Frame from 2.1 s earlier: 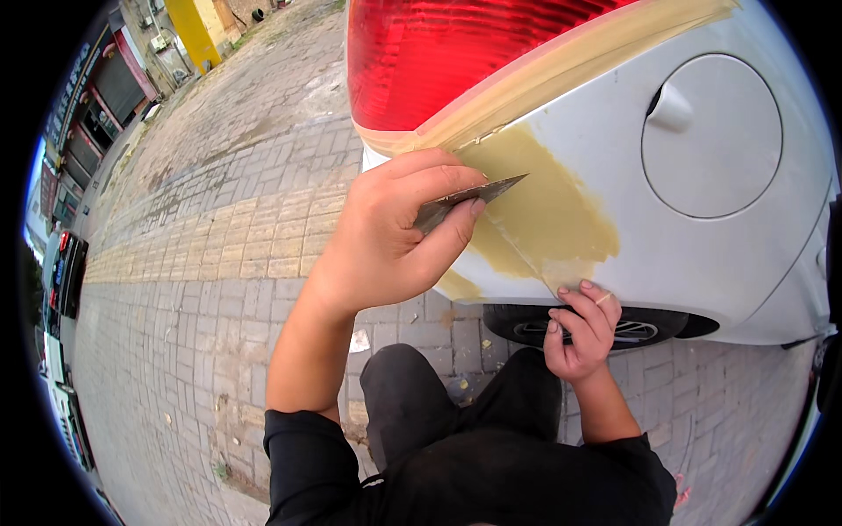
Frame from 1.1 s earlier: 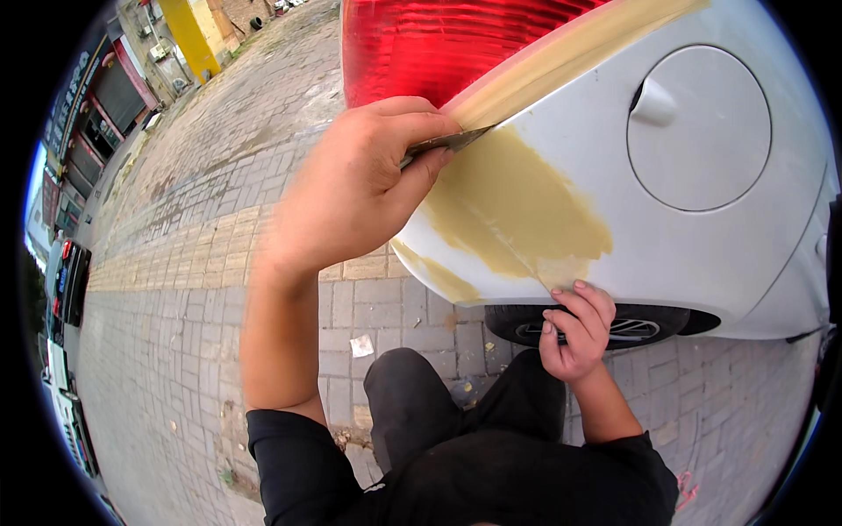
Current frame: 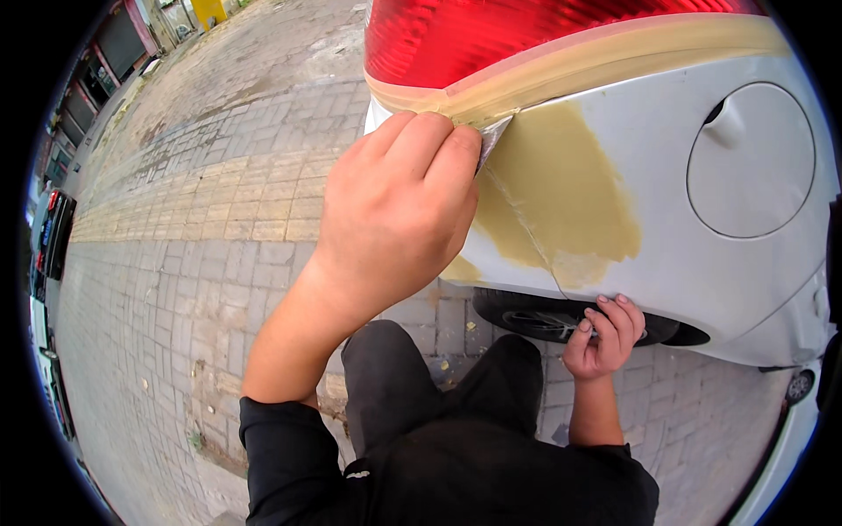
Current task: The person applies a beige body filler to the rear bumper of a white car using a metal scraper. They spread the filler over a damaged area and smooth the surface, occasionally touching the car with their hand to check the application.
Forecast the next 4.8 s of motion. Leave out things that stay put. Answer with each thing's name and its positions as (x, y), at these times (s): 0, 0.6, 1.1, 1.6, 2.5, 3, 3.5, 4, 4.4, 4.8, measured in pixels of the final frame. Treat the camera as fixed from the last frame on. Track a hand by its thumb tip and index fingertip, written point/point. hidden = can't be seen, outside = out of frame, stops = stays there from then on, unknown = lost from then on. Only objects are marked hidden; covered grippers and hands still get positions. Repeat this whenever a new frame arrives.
gray metal scraper: (482, 149) (528, 119) (488, 144) (483, 145) (465, 154) (469, 142) (464, 138) (470, 230) (472, 294) (564, 257)
left hand: (452, 163)/(471, 138) (466, 178)/(490, 145) (435, 177)/(462, 142) (438, 182)/(462, 145) (435, 177)/(444, 145) (431, 174)/(450, 146) (430, 168)/(436, 168) (401, 183)/(396, 184) (474, 312)/(475, 270) (484, 199)/(481, 146)
right hand: (588, 320)/(589, 312) (581, 314)/(582, 308) (578, 317)/(577, 310) (573, 316)/(572, 309) (565, 312)/(566, 306) (564, 312)/(565, 307) (564, 314)/(565, 305) (561, 320)/(562, 313) (479, 344)/(504, 287) (563, 263)/(572, 231)

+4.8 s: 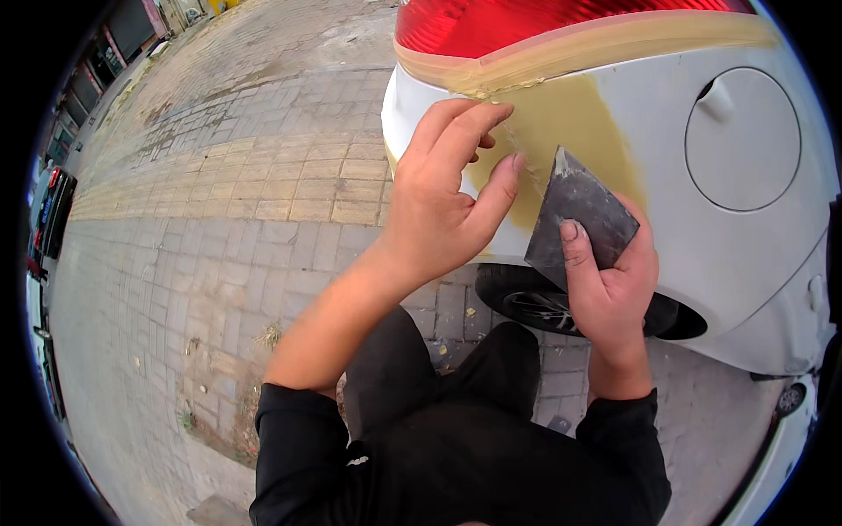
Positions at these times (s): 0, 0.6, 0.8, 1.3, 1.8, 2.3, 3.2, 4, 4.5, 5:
gray metal scraper: (576, 217) (599, 156) (600, 154) (621, 124) (636, 183) (561, 303) (575, 220) (559, 164) (536, 167) (525, 180)
left hand: (506, 160)/(508, 110) (522, 118)/(518, 85) (525, 119)/(522, 86) (523, 115)/(519, 84) (531, 107)/(532, 84) (518, 91)/(516, 89) (499, 152)/(497, 138) (534, 194)/(530, 122) (510, 189)/(510, 124) (504, 202)/(495, 132)
right hand: (576, 221)/(583, 195) (595, 149)/(604, 116) (594, 143)/(603, 110) (619, 117)/(591, 57) (630, 183)/(623, 125) (561, 307)/(560, 273) (582, 211)/(579, 181) (566, 144)/(568, 119) (539, 157)/(546, 122) (539, 178)/(538, 141)

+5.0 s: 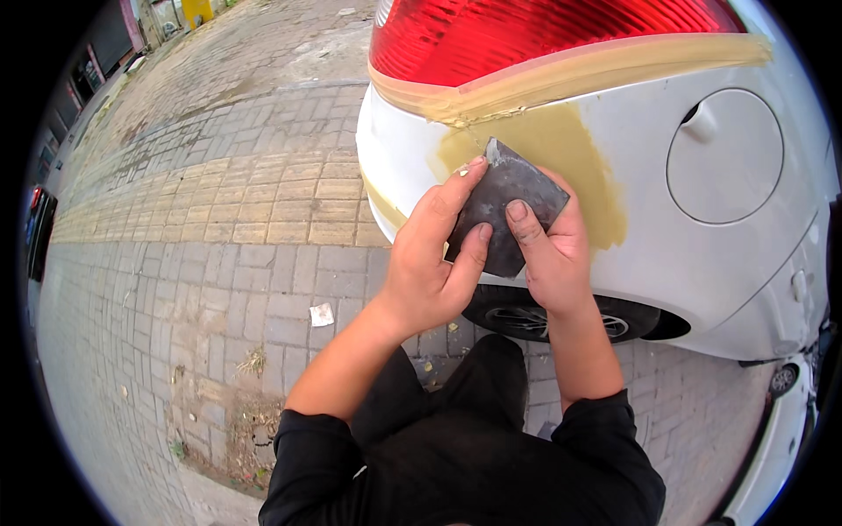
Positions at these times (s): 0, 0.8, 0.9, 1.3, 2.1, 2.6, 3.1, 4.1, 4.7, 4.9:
gray metal scraper: (504, 208) (492, 188) (490, 187) (486, 184) (474, 178) (457, 196) (452, 194) (532, 215) (512, 212) (517, 220)
left hand: (483, 230)/(472, 161) (470, 196)/(468, 145) (470, 196)/(470, 148) (462, 186)/(464, 136) (450, 176)/(459, 135) (474, 123)/(466, 108) (471, 117)/(466, 107) (471, 122)/(477, 116) (398, 154)/(389, 133) (464, 141)/(454, 123)
right hand: (518, 206)/(516, 167) (494, 186)/(503, 153) (488, 188)/(503, 152) (487, 183)/(497, 148) (471, 181)/(474, 146) (462, 181)/(472, 150) (462, 183)/(474, 146) (538, 211)/(548, 175) (517, 208)/(526, 171) (521, 215)/(530, 181)

